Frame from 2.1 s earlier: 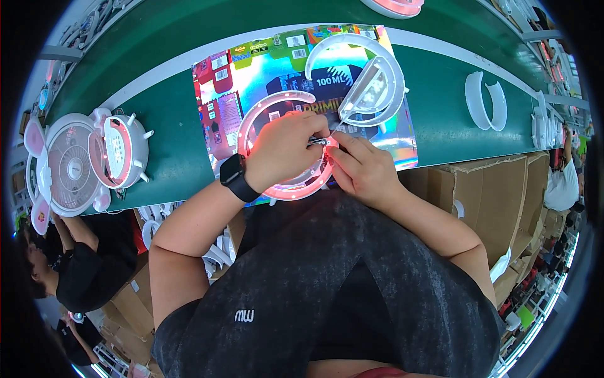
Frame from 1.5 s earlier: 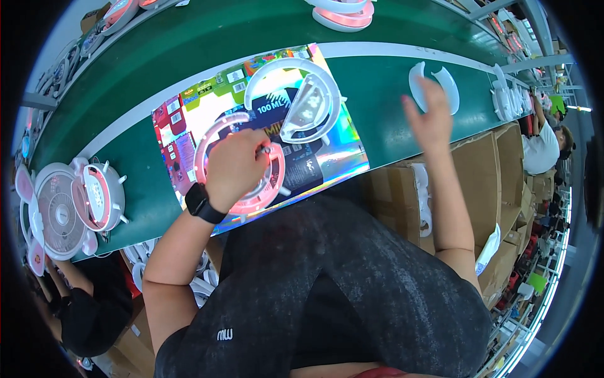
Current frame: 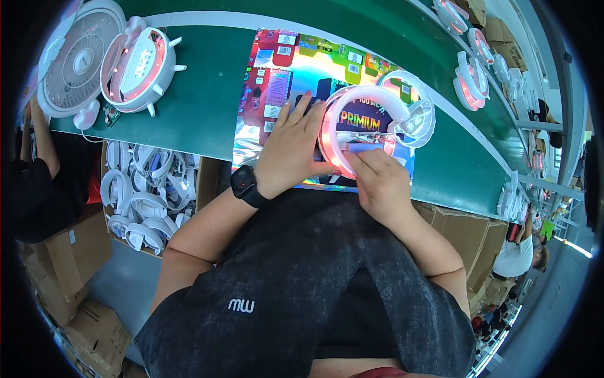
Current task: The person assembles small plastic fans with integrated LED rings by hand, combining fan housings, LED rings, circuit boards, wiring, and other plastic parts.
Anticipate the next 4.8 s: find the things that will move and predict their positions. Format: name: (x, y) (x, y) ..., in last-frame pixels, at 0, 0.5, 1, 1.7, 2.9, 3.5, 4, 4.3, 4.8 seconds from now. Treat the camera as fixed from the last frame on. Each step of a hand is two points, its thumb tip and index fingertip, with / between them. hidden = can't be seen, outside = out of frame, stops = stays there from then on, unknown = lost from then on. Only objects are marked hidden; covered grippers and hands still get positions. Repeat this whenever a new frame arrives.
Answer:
C-shaped housing with red LED ring: (354, 140) (358, 137) (364, 153) (360, 159) (353, 163) (436, 57) (454, 49) stops
white ring cover with display panel: (409, 111) (409, 111) (409, 111) (409, 111) (409, 111) (466, 74) (473, 93) stops
translucent curved light diffuser: (363, 130) (359, 130) (363, 151) (359, 162) (352, 165) (436, 53) (455, 47) stops
left hand: (335, 170)/(321, 104) (339, 172)/(323, 105) (325, 174)/(310, 124) (354, 116)/(353, 111) (344, 105)/(334, 117) (322, 114)/(318, 98) (358, 98)/(359, 72) (363, 99)/(364, 75) (381, 64)/(363, 26)
right hand: (362, 178)/(349, 153) (376, 178)/(361, 164) (397, 175)/(409, 155) (386, 158)/(385, 144) (368, 145)/(358, 144) (437, 66)/(435, 67) outside outside (405, 24)/(403, 10)

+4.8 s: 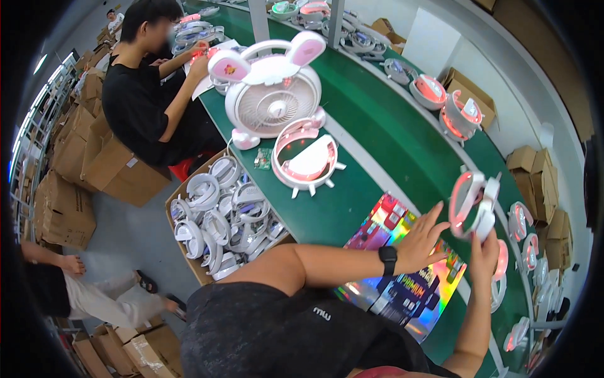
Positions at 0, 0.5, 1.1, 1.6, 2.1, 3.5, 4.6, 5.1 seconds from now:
C-shaped housing with red LED ring: (465, 203) (407, 294) (369, 281) (367, 283) (371, 284) (364, 284) (362, 283) (380, 269)
white ring cover with display panel: (487, 208) (450, 313) (444, 291) stops
left hand: (444, 256)/(448, 226) (413, 276)/(428, 265) (365, 306)/(387, 287) (357, 302)/(386, 293) (363, 303)/(374, 301) (378, 293)/(383, 290) (379, 294)/(384, 291) (399, 270)/(404, 268)
right hand: (475, 231)/(481, 218) (470, 323)/(471, 304) (385, 308)/(394, 300) (376, 308)/(384, 299) (381, 308)/(390, 298) (384, 305)/(388, 302) (377, 313)/(384, 304) outside

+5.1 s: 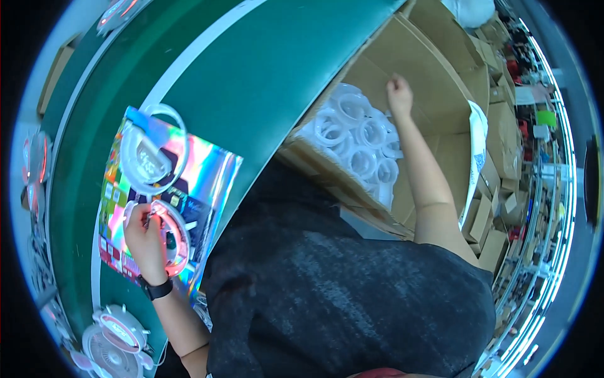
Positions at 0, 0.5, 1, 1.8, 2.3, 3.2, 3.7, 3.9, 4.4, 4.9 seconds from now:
C-shaped housing with red LED ring: (162, 238) (157, 236) (162, 228) (186, 200) (189, 194) (207, 207) (212, 218) (211, 218) (211, 218) (216, 219)
translucent curved light diffuser: hidden (348, 110) (395, 68) (192, 174) (198, 174) (218, 199) (221, 215) stops
left hand: (153, 218)/(151, 209) (144, 226)/(135, 209) (149, 241)/(132, 228) (210, 236)/(151, 228) (208, 235)/(153, 226) (160, 211)/(153, 187) (161, 211)/(169, 192) (164, 215)/(152, 196) (162, 214)/(149, 202) (163, 219)/(162, 205)
right hand: (384, 86)/(389, 80) (338, 129)/(342, 118) (393, 89)/(390, 81) (218, 214)/(190, 224) (224, 212)/(205, 223) (204, 182)/(191, 173) (207, 191)/(198, 186) (210, 190)/(202, 185) (213, 187)/(202, 181) (212, 187)/(199, 174)

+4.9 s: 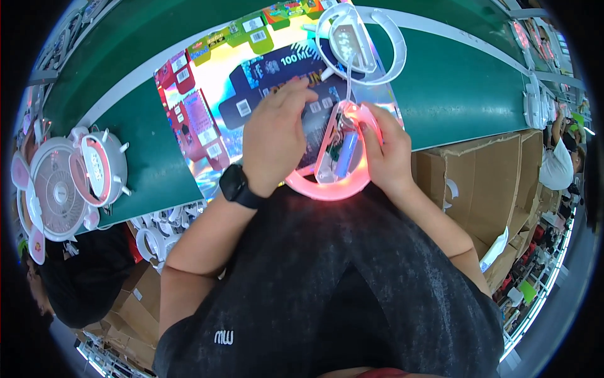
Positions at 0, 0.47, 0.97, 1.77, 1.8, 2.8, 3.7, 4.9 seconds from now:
C-shaped housing with red LED ring: (326, 148) (331, 167) (348, 141) (290, 131) (291, 129) outside (499, 19) (499, 19)
white ring cover with display panel: (360, 45) (360, 45) (360, 45) (375, 43) (382, 44) outside (513, 18) (513, 18)
translucent curved light diffuser: (326, 151) (329, 169) (354, 155) (292, 135) (294, 133) outside (499, 18) (499, 18)
C-shaped housing with red LED ring: hidden hidden hidden outside outside outside outside (272, 110)
white ring cover with display panel: hidden hidden hidden outside outside outside outside (318, 33)
left hand: (296, 104)/(309, 92) (310, 135)/(288, 104) (317, 97)/(301, 68) (235, 117)/(242, 107) (234, 115)/(243, 106) (240, 114)/(240, 104) (304, 65)/(304, 55) (194, 89)/(210, 76)
right hand: (364, 126)/(364, 106) (376, 128)/(371, 112) (387, 85)/(367, 102) (403, 41)/(406, 39) (407, 33)/(408, 31) outside outside (337, 88)/(342, 67)

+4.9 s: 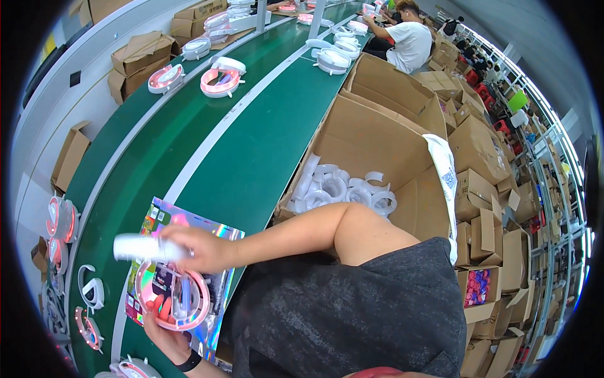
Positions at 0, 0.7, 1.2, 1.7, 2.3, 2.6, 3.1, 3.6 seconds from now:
C-shaped housing with red LED ring: (174, 294) (164, 314) (165, 319) (167, 319) (171, 319) stops
white ring cover with display panel: (149, 249) (194, 234) (191, 240) stops
left hand: (144, 309)/(147, 297) (214, 309)/(184, 291) (195, 301)/(187, 296) (191, 298)/(185, 294) (195, 297)/(193, 292) stops
right hand: (175, 263)/(170, 251) (218, 273)/(204, 267) (202, 291)/(187, 286) (201, 290)/(197, 288) (201, 291)/(198, 289) (206, 292)/(201, 289) (207, 293)/(199, 289) (212, 287)/(203, 284)

